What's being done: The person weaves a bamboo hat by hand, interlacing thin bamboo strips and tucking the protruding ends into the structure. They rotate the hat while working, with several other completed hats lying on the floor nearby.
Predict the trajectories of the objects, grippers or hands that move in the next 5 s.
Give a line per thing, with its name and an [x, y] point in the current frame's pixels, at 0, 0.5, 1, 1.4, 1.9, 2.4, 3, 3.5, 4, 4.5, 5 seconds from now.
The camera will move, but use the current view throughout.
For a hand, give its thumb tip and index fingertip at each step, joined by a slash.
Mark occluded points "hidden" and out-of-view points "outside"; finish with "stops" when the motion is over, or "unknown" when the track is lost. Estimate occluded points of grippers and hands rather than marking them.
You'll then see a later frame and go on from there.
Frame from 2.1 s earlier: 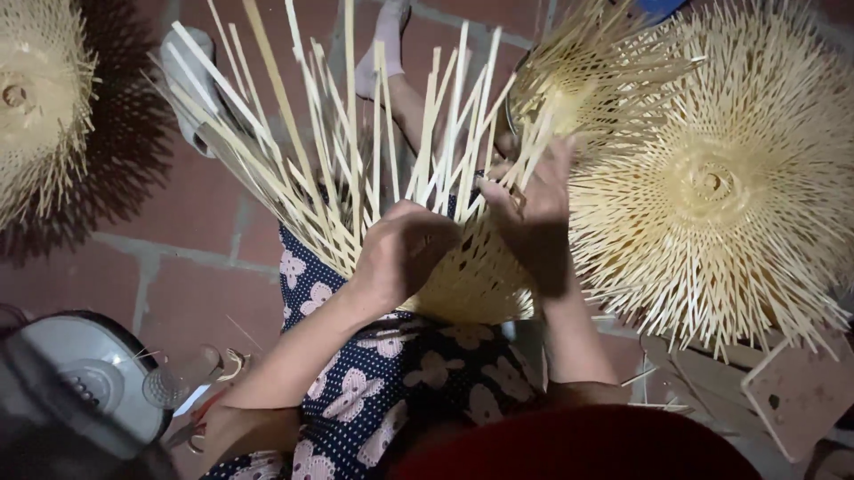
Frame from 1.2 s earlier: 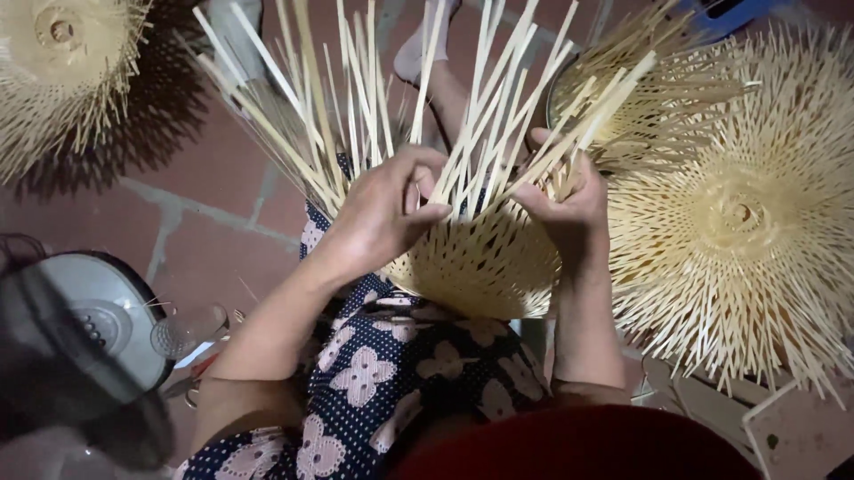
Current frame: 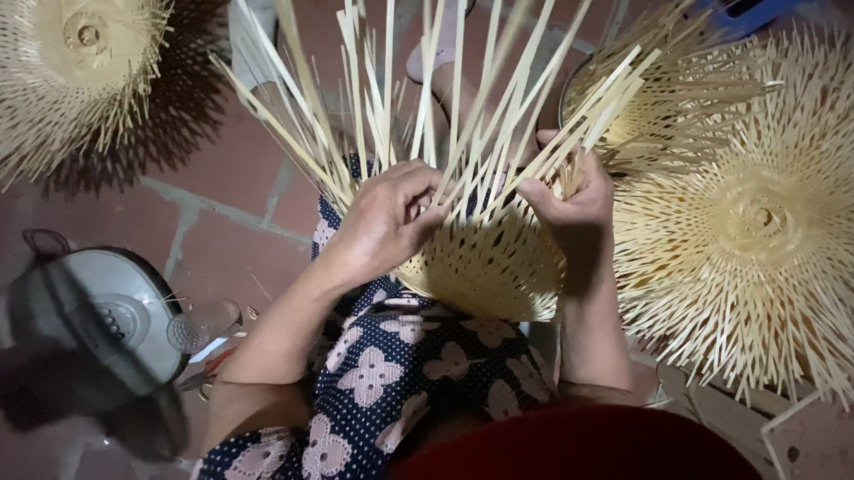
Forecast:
partly woven bamboo hat: [464, 245] [469, 244] [475, 244] [475, 243] [478, 241] [473, 239] [470, 240] [473, 243] [472, 244] [472, 244] [477, 227]
left hand: [450, 211]/[459, 189] [456, 227]/[455, 225] [486, 238]/[483, 219] [482, 231]/[483, 210] [480, 233]/[489, 221] [487, 238]/[491, 231] [456, 232]/[471, 206] [483, 231]/[453, 207] [484, 222]/[476, 208] [452, 229]/[471, 219] [406, 158]/[406, 133]
right hand: [520, 180]/[544, 139] [517, 177]/[537, 142] [525, 199]/[517, 180] [509, 204]/[513, 190] [518, 181]/[528, 165] [515, 196]/[512, 179] [516, 177]/[541, 161] [504, 196]/[516, 167] [502, 201]/[506, 201] [515, 173]/[520, 179] [621, 149]/[611, 157]

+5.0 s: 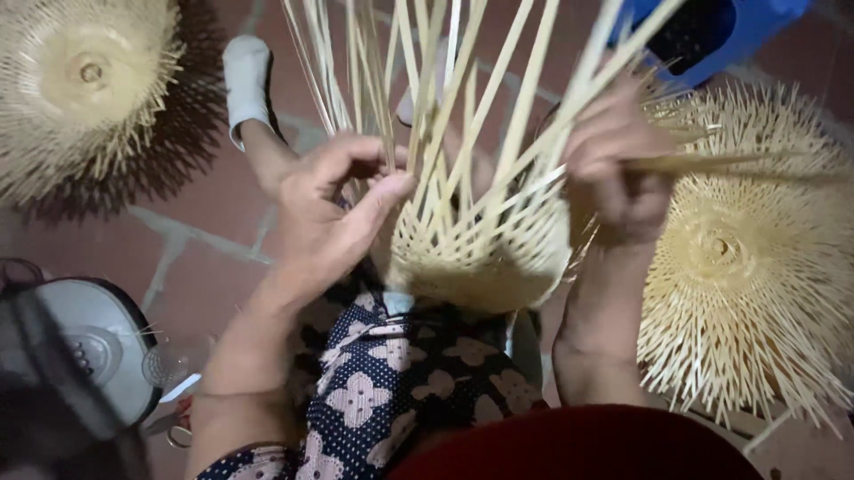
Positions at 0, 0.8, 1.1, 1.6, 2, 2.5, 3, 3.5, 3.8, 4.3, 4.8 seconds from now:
partly woven bamboo hat: [467, 237] [439, 244] [436, 243] [437, 246] [440, 248] stops
left hand: [403, 175]/[403, 153] [398, 211]/[389, 180] [396, 211]/[395, 177] [395, 211]/[394, 180] [400, 219]/[395, 182] [403, 209]/[394, 184] [397, 203]/[399, 181] [397, 228]/[386, 190] [399, 208]/[393, 191] [408, 223]/[400, 198] [400, 210]/[405, 215]
right hand: [590, 168]/[583, 177] [488, 155]/[489, 167] [492, 155]/[497, 165] [490, 161]/[494, 169] [493, 159]/[497, 168] [493, 158]/[498, 171] [495, 158]/[498, 169] [495, 163]/[497, 169] [494, 162]/[496, 171] [494, 158]/[496, 171] [492, 154]/[496, 166]

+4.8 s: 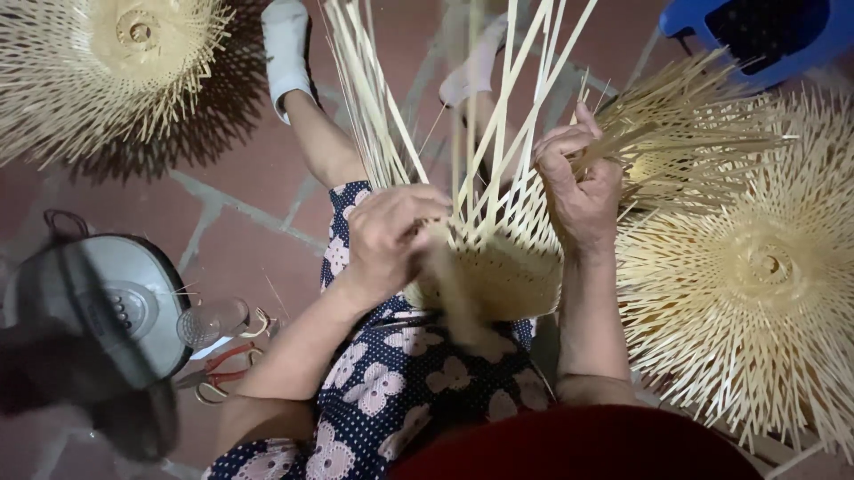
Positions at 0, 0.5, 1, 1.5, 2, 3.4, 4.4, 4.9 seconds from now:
left hand: [436, 202]/[442, 207] [453, 206]/[454, 161] [461, 216]/[448, 156] [460, 221]/[447, 211] [491, 217]/[485, 207] [502, 224]/[500, 222] [516, 234]/[509, 233] [500, 217]/[501, 201]
right hand: [539, 152]/[539, 164] [536, 153]/[539, 163] [538, 152]/[540, 171] [540, 152]/[539, 170] [531, 155]/[531, 167] [536, 164]/[556, 141] [526, 185]/[564, 166] [545, 214]/[544, 205]

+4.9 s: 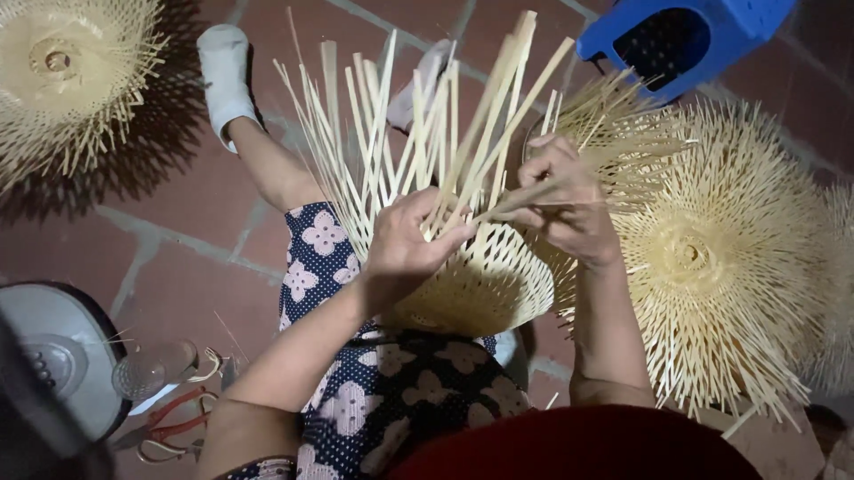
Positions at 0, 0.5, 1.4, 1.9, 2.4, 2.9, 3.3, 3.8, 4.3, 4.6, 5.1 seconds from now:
partly woven bamboo hat: [456, 261] [455, 259] [461, 247] [466, 244] [467, 245] [461, 255] [461, 260] [459, 262] stops
left hand: [469, 228]/[467, 213] [459, 236]/[466, 225] [452, 218]/[444, 183] [453, 229]/[464, 243] [457, 228]/[460, 242] [448, 225]/[443, 201] [450, 230]/[447, 224] [453, 225]/[461, 233] [455, 225]/[454, 221] [457, 222]/[455, 215] [455, 233]/[454, 225]
right hand: [510, 222]/[508, 213] [497, 180]/[507, 169] [489, 166]/[497, 160] [483, 159]/[501, 161] [492, 161]/[505, 169] [492, 174]/[500, 167] [484, 177]/[493, 158] [489, 195]/[498, 178] [499, 212]/[502, 205] [497, 204]/[502, 201] [503, 170]/[515, 165]

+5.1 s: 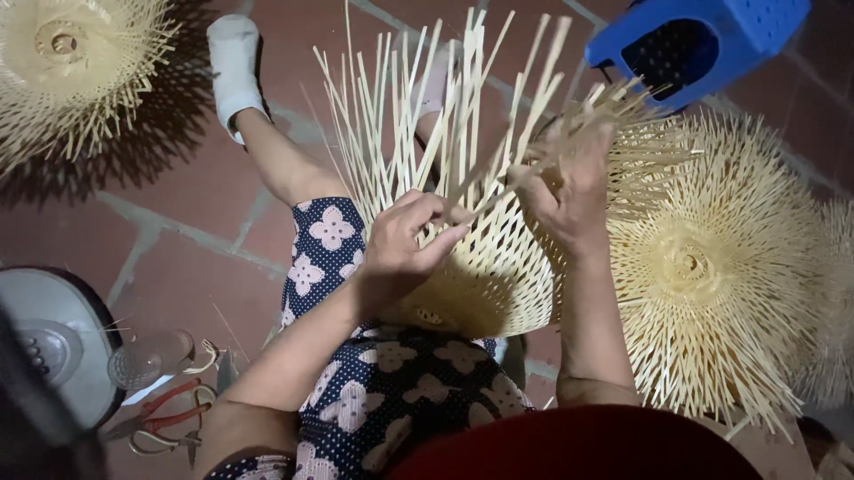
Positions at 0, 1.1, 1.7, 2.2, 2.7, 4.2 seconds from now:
partly woven bamboo hat: [459, 261] [457, 262] [449, 252] [410, 232] [393, 205] [429, 246]
left hand: [461, 229]/[460, 221] [463, 221]/[459, 214] [412, 186]/[400, 148] [390, 187]/[362, 165] [404, 170]/[378, 185] [433, 227]/[426, 217]
right hand: [510, 168]/[523, 163] [504, 200]/[506, 175] [503, 175]/[512, 175] [511, 120]/[505, 119] [509, 70]/[496, 75] [523, 153]/[518, 163]

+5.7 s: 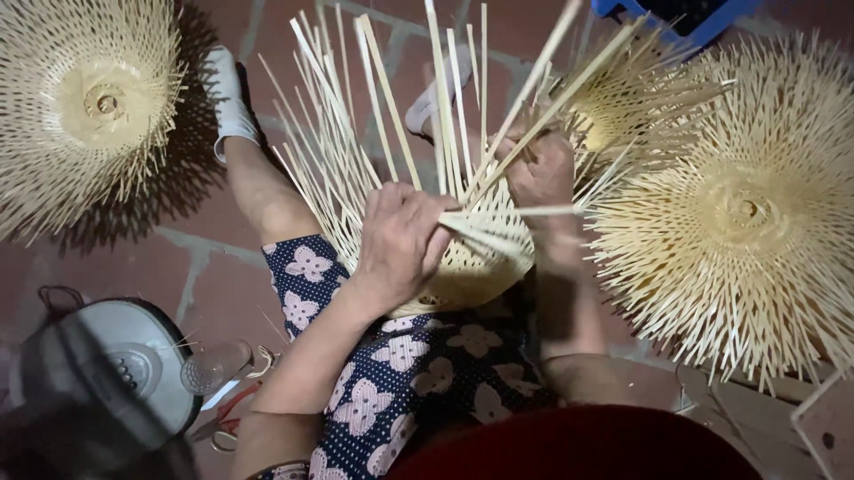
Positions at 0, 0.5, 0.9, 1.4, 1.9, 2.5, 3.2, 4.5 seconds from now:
left hand: [458, 216]/[456, 206] [467, 210]/[466, 211] [471, 215]/[473, 215] [461, 214]/[469, 220] [459, 223]/[463, 212] [446, 216]/[467, 221] [461, 219]/[452, 210] [456, 230]/[456, 201]
right hand: [501, 134]/[505, 143] [500, 138]/[512, 91] [488, 177]/[491, 157] [489, 200]/[493, 190] [470, 173]/[487, 151] [458, 184]/[467, 165] [487, 196]/[490, 174] [491, 171]/[509, 160]

